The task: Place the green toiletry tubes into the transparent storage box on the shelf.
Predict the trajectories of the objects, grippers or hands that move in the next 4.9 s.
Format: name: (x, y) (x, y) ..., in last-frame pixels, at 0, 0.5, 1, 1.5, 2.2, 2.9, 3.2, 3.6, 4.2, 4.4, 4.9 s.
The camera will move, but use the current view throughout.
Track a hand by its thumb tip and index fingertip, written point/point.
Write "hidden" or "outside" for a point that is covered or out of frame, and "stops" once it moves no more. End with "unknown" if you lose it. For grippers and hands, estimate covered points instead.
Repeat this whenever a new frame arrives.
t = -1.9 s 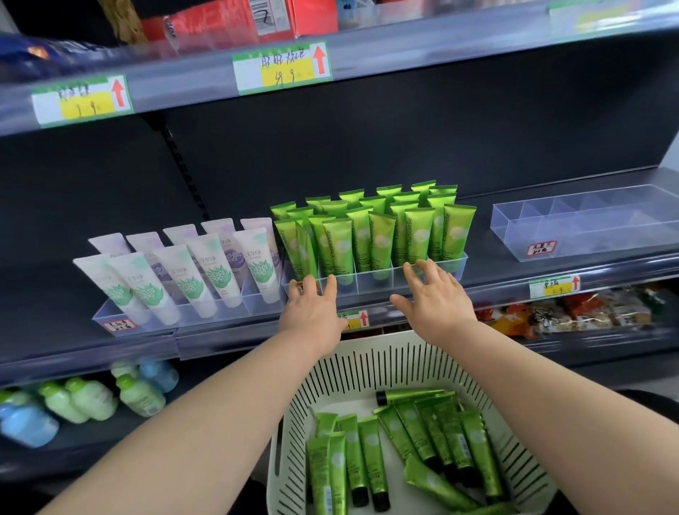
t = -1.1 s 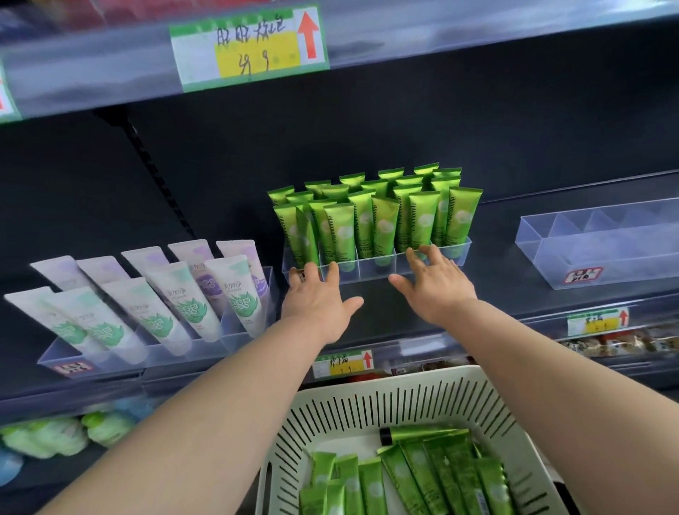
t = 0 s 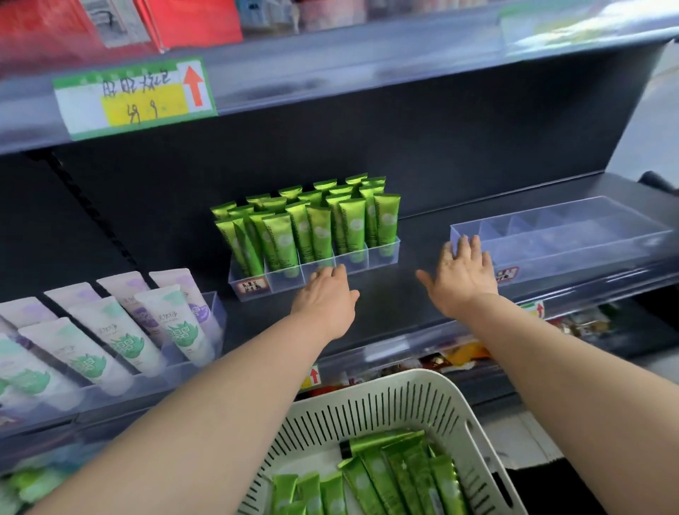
clear divided storage box: (557, 238) (554, 242) (465, 272) (457, 270) (350, 300) (327, 306) (334, 311) stops
left hand: (355, 287)/(340, 261) (357, 298)/(349, 270) (339, 307)/(341, 275) (402, 334)/(401, 296) (271, 366)/(253, 352) (255, 371)/(251, 348) (290, 368)/(291, 331) (326, 426)/(325, 411) (334, 486)/(338, 475) (331, 488)/(336, 472) (341, 497)/(342, 491)
right hand: (421, 266)/(451, 238) (444, 265)/(466, 253) (403, 298)/(393, 263) (458, 309)/(458, 274) (359, 346)/(336, 315) (348, 355)/(324, 312) (360, 361)/(344, 324) (408, 424)/(389, 398) (433, 488)/(411, 454) (424, 510)/(406, 451) (394, 465)/(389, 437)

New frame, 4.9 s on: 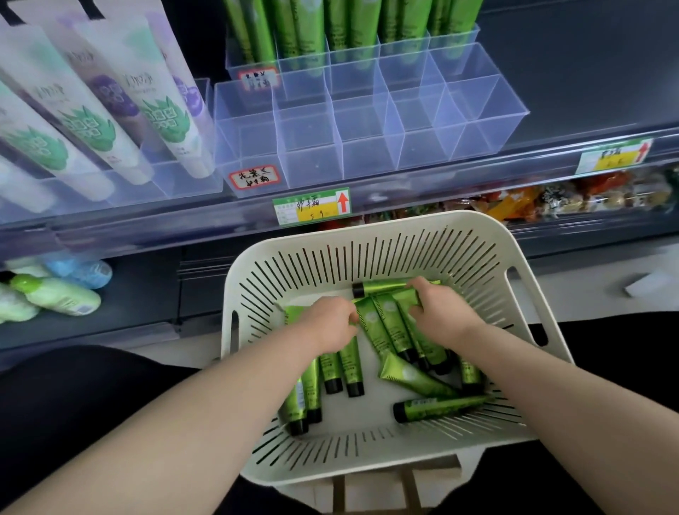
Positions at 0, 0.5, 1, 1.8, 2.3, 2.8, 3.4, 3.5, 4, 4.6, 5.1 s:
green tube with black cap: (415, 378) (427, 372) (392, 305) outside outside (468, 12) (453, 24) (453, 25) (450, 34) stops
green tube with black cap: (408, 292) (413, 284) (433, 267) outside (527, 12) (510, 0) (482, 28) (478, 33) (480, 34) (484, 38) (484, 38)
left hand: (355, 326)/(355, 321) (388, 356)/(381, 353) (377, 251)/(380, 255) outside outside outside outside outside outside (434, 120)/(452, 103) (358, 289)/(370, 284)
right hand: (413, 304)/(409, 280) (430, 286)/(429, 274) (441, 246)/(439, 230) outside outside outside outside outside outside (492, 156)/(470, 121) (440, 296)/(419, 279)

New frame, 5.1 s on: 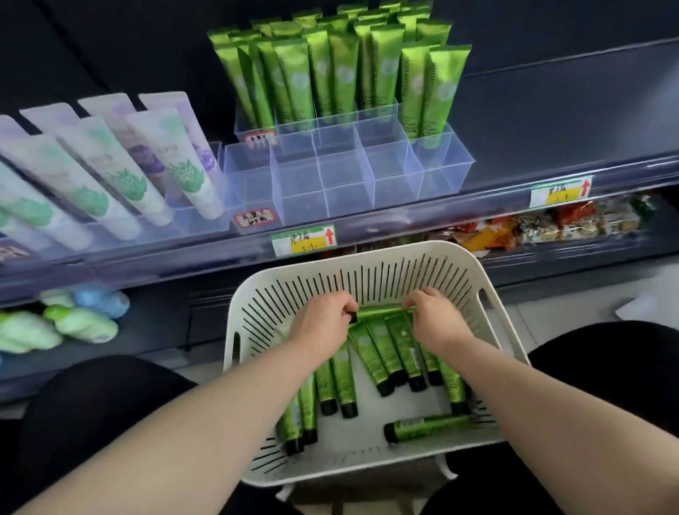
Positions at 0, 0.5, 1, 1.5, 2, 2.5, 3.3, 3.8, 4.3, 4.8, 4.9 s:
green tube with black cap: (370, 358) (370, 358) (357, 363) (360, 366) (364, 386) (358, 369) (388, 159) (434, 90) (374, 92) (368, 108) (368, 108)
green tube with black cap: (387, 351) (378, 332) (374, 360) (395, 354) (410, 356) (403, 348) (479, 185) (519, 132) (467, 66) (413, 61) (401, 78)
left hand: (347, 312)/(358, 307) (337, 329)/(347, 323) (332, 329)/(342, 323) (335, 336)/(345, 324) (361, 376)/(356, 335) (359, 339)/(357, 332) (368, 92)/(375, 74) (425, 2)/outside (364, 29)/(383, 11) (346, 53)/(358, 23) (353, 48)/(355, 24)
right hand: (423, 318)/(404, 304) (382, 356)/(373, 351) (384, 365)/(381, 327) (387, 331)/(398, 332) (401, 329)/(398, 303) (394, 317)/(388, 299) (489, 134)/(484, 106) (536, 80)/(528, 46) (486, 20)/outside (431, 13)/outside (419, 32)/(406, 9)

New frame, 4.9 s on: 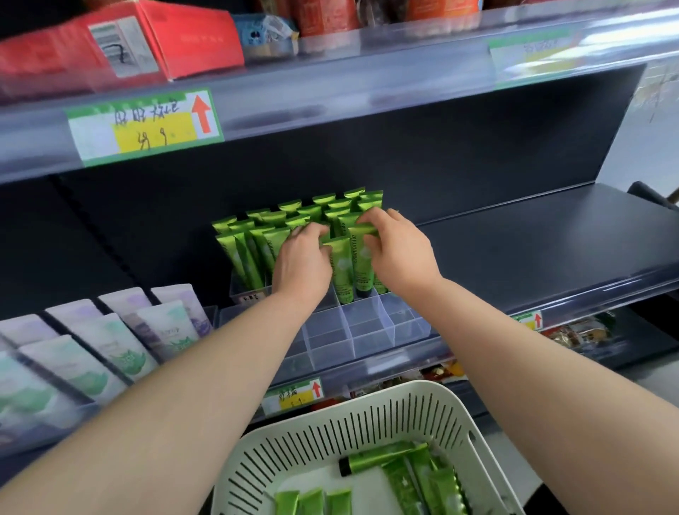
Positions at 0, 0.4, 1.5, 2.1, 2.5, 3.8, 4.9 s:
green tube with black cap: (363, 260) (360, 272) (359, 282) stops
green tube with black cap: outside outside outside outside outside outside (300, 315)
green tube with black cap: (338, 503) (338, 503) (338, 503) outside outside outside (359, 327)
left hand: (324, 241)/(325, 224) (316, 249)/(323, 233) (314, 422)/(332, 411) (286, 502)/(304, 490) (291, 513)/(304, 495) outside (269, 282)/(271, 274)
right hand: (371, 234)/(360, 218) (371, 252)/(355, 233) (377, 451)/(356, 432) outside outside/(364, 505) (363, 499)/(355, 475) (374, 285)/(362, 276)

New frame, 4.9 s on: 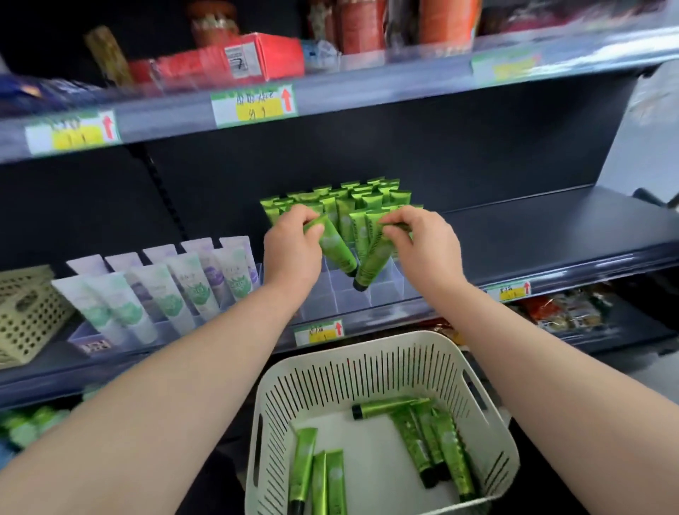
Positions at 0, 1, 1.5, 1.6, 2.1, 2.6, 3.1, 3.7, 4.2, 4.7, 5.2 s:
green tube with black cap: (376, 258) (366, 236) (344, 236) (345, 241) (346, 247) stops
green tube with black cap: (319, 484) (319, 484) (319, 484) (319, 484) (319, 484) (319, 484) (319, 484) (315, 497) (308, 471) (312, 472) (330, 432)
green tube with black cap: (336, 483) (336, 483) (336, 483) (336, 483) (336, 483) (336, 483) (336, 483) (336, 483) (360, 486) (373, 485) (374, 438)
left hand: (313, 222)/(314, 218) (312, 223)/(320, 202) (301, 241)/(309, 222) (300, 246)/(310, 225) (302, 243)/(310, 227) (315, 339)/(327, 326) (308, 438)/(322, 435) (323, 457)/(316, 452) (306, 428)/(308, 429) (318, 430)/(317, 433) (331, 399)/(336, 395)
right hand: (388, 223)/(380, 218) (364, 200)/(355, 201) (342, 202)/(333, 203) (344, 209)/(335, 209) (350, 215)/(339, 208) (364, 350)/(355, 348) (390, 437)/(380, 437) (368, 440)/(357, 440) (356, 478)/(346, 482) (372, 481)/(363, 442) (375, 429)/(367, 414)

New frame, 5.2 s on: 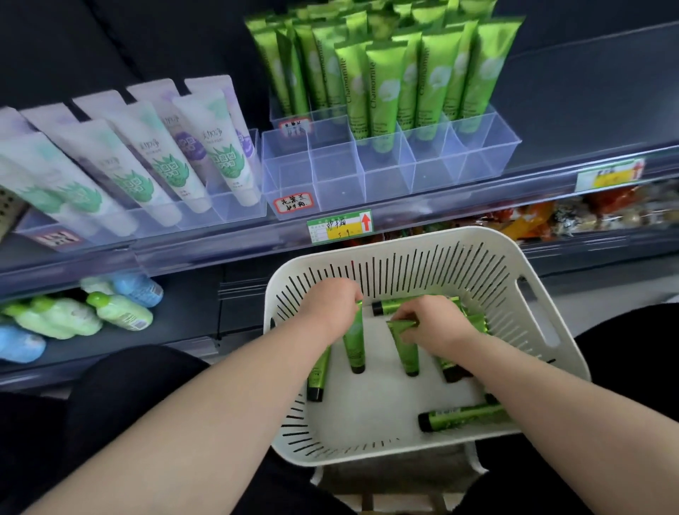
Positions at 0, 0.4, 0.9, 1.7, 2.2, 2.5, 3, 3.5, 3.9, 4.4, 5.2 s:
green tube with black cap: (353, 338) (375, 282) (332, 115) (318, 107) (314, 103) stops
green tube with black cap: (404, 346) (425, 276) (419, 107) (387, 104) (355, 70) (338, 78) (335, 111) stops
green tube with black cap: (317, 373) (317, 373) (317, 373) (317, 373) (317, 373) (317, 373) (317, 373) (317, 373) (317, 373) (317, 373) (339, 345)
green tube with black cap: (435, 337) (435, 337) (435, 337) (435, 337) (435, 337) (435, 337) (435, 337) (435, 337) (435, 337) (435, 337) (421, 349)
left hand: (353, 302)/(359, 296) (372, 233)/(383, 226) (283, 25)/(310, 15) (286, 54)/(315, 38) (279, 72)/(298, 41) (265, 111)/(294, 95) (278, 125)/(298, 106) (301, 141)/(324, 123) (353, 249)/(378, 239) (334, 332)/(344, 331) (333, 348)/(332, 339)
right hand: (404, 335)/(394, 318) (428, 260)/(410, 243) (433, 51)/(413, 23) (392, 54)/(375, 31) (359, 6)/outside (334, 17)/outside (334, 68)/(320, 49) (365, 103)/(349, 75) (417, 252)/(405, 231) (445, 326)/(425, 312) (418, 352)/(415, 323)

